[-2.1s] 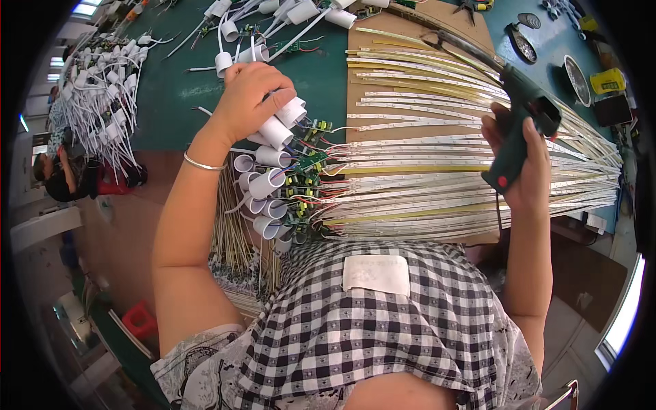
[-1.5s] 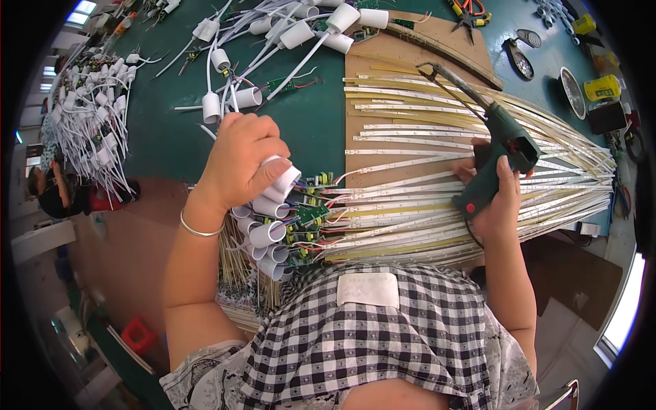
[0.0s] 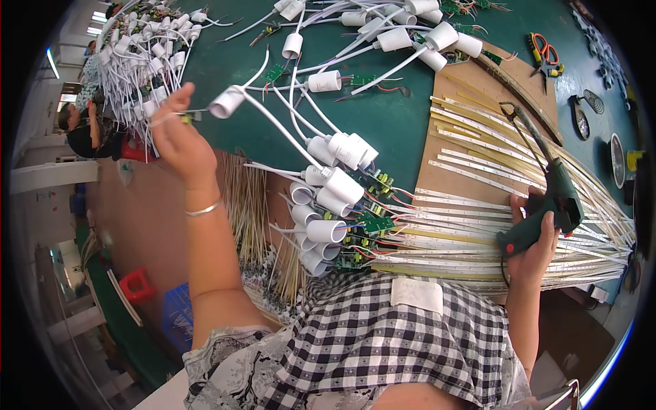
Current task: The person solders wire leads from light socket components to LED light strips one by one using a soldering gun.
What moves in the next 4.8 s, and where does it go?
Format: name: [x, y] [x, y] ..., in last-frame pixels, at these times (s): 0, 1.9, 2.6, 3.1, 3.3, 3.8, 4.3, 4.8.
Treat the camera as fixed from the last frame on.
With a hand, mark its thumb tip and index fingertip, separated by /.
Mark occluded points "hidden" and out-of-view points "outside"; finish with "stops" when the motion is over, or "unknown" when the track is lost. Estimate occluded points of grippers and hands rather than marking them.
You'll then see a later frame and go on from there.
green soldering gun: [557, 195] [549, 215] [559, 217] [552, 223] [536, 210] [463, 163] [468, 164] [535, 269]
white socket with cord and circuit board: [227, 101] [347, 121] [361, 114] [362, 125] [364, 131] [359, 153] [376, 130] [361, 120]
white LED strip: [469, 201] [469, 201] [472, 204] [474, 204] [478, 204] [486, 206] stops
left hand: [174, 108]/[180, 102] [393, 182]/[386, 169] [402, 176]/[399, 160] [406, 182]/[412, 174] [405, 185]/[412, 176] [419, 196]/[418, 190] [404, 186]/[420, 180] [396, 189]/[405, 186]
right hand: [549, 212]/[547, 189] [538, 237]/[539, 208] [550, 246]/[548, 213] [543, 256]/[527, 222] [521, 244]/[505, 215] [435, 210]/[438, 191] [443, 206]/[447, 188] [509, 293]/[510, 259]

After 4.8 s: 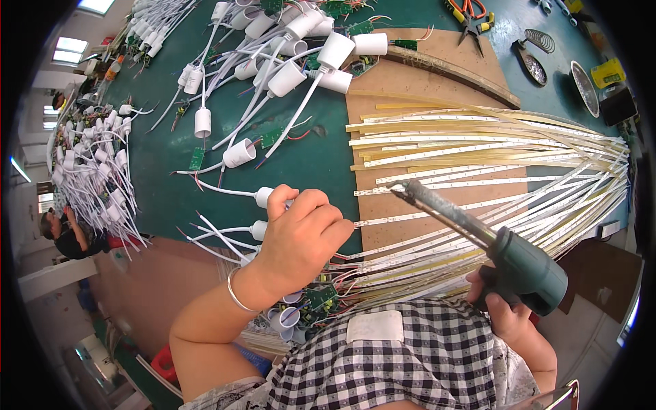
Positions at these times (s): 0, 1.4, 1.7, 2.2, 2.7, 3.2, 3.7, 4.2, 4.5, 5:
green soldering gun: [512, 261] [457, 273] [453, 272] [461, 274] stops
right hand: [486, 298]/[482, 258] [452, 306]/[447, 281] [449, 306]/[443, 280] [454, 306]/[447, 283] [454, 311]/[451, 281] [456, 311]/[450, 284] [455, 309]/[451, 281] [451, 309]/[446, 281] [451, 305]/[447, 279] [453, 301]/[446, 279]

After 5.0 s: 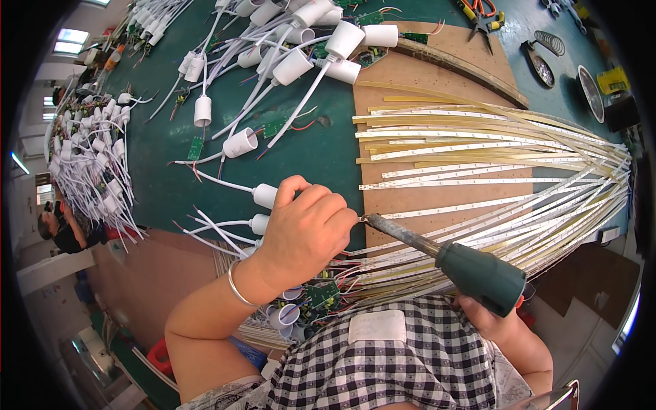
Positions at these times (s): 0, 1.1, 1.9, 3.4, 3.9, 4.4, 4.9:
green soldering gun: [467, 271] [483, 271] [483, 271] [494, 268] [505, 260] stops
white socket with cord and circuit board: [265, 196] hidden [266, 196] [266, 197] [253, 213] [260, 209] [260, 209]
white LED strip: [441, 209] [441, 209] [441, 209] [441, 209] [456, 209] [456, 215] [456, 215]
right hand: [457, 303]/[451, 280] [468, 302]/[466, 282] [470, 302]/[468, 282] [471, 298]/[468, 275] [483, 297]/[487, 254] stops

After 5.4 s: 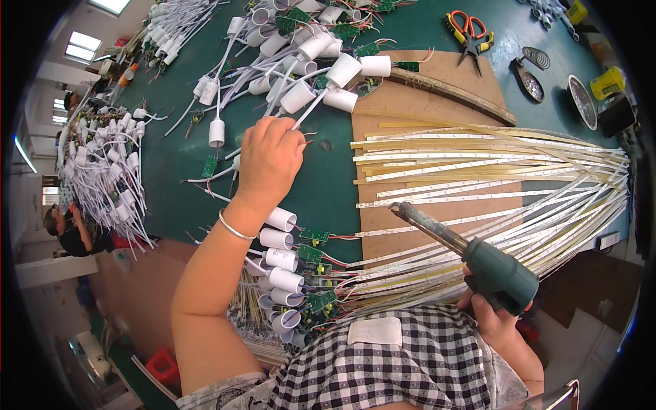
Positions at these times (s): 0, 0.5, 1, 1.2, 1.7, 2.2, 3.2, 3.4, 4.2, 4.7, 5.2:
green soldering gun: [491, 270] [492, 267] [484, 269] [480, 266] [464, 262] [461, 260] [465, 265] [465, 265] [483, 265] [481, 264] [468, 267]
white socket with cord and circuit board: [242, 162] [275, 191] stops
left hand: [299, 150]/[299, 145] [341, 216]/[347, 211] [341, 215]/[348, 210] [342, 215]/[347, 210] [342, 217]/[345, 212] [341, 216]/[344, 211] [343, 218]/[347, 213] [342, 218]/[347, 213] [339, 217]/[346, 211] [344, 224]/[348, 220] [346, 217]/[344, 216]
right hand: [471, 304]/[477, 262] [470, 306]/[478, 261] [465, 306]/[470, 263] [463, 303]/[465, 263] [450, 299]/[449, 280] [448, 298]/[448, 280] [449, 301]/[448, 284] [449, 300]/[448, 283] [463, 303]/[469, 260] [463, 300]/[468, 260] [452, 303]/[452, 283]

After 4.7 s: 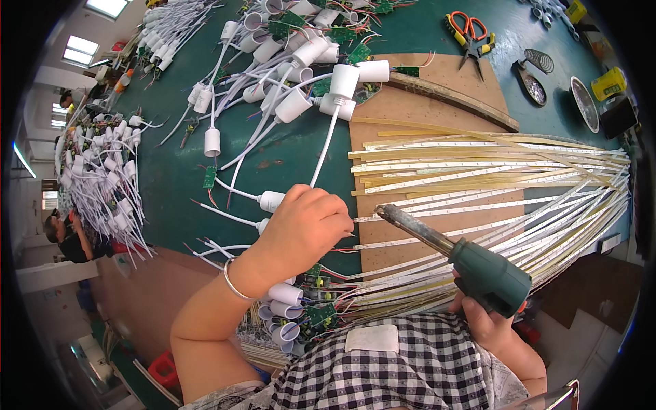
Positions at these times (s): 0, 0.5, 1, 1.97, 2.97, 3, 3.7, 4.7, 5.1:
green soldering gun: [479, 270] [466, 273] [466, 275] [457, 274] [494, 259] [492, 257] [499, 258] [414, 184] [414, 185]
white socket with cord and circuit board: [212, 142] [212, 142] [212, 142] [212, 142] [212, 142] [212, 142] [212, 142] [312, 190] [314, 194]
left hand: [341, 233]/[345, 229] [343, 226]/[341, 225] [345, 229]/[344, 231] [347, 228]/[345, 231] [356, 228]/[357, 222] [354, 229]/[355, 222] [206, 169]/[207, 162] [370, 229]/[368, 224] [376, 240]/[374, 228]
right hand: [461, 305]/[466, 266] [450, 308]/[449, 289] [451, 307]/[449, 287] [446, 310]/[445, 292] [474, 295]/[477, 261] [474, 294]/[477, 260] [476, 293]/[483, 256] [383, 243]/[398, 207] [385, 239]/[401, 200]

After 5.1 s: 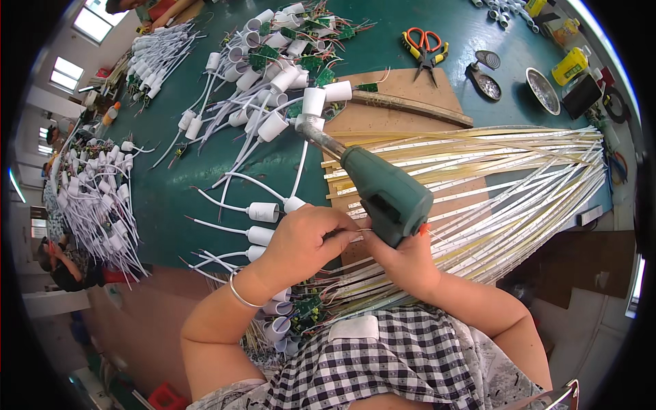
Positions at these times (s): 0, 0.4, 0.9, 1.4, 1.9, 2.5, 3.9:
green soldering gun: [381, 188] [389, 183] [397, 180] [373, 179] [377, 184] [380, 182] [473, 259]
white socket with cord and circuit board: [294, 206] [289, 207] [292, 208] [292, 210] [291, 208] [291, 208] [272, 204]
left hand: [351, 239]/[349, 229] [346, 229]/[342, 226] [351, 234]/[346, 229] [350, 242]/[348, 237] [353, 233]/[345, 228] [351, 231]/[343, 223] [331, 231]/[341, 223]
right hand: [360, 239]/[371, 203] [365, 235]/[372, 206] [370, 228]/[375, 205] [363, 223]/[372, 191] [362, 230]/[374, 199] [361, 231]/[369, 208] [455, 300]/[453, 254]

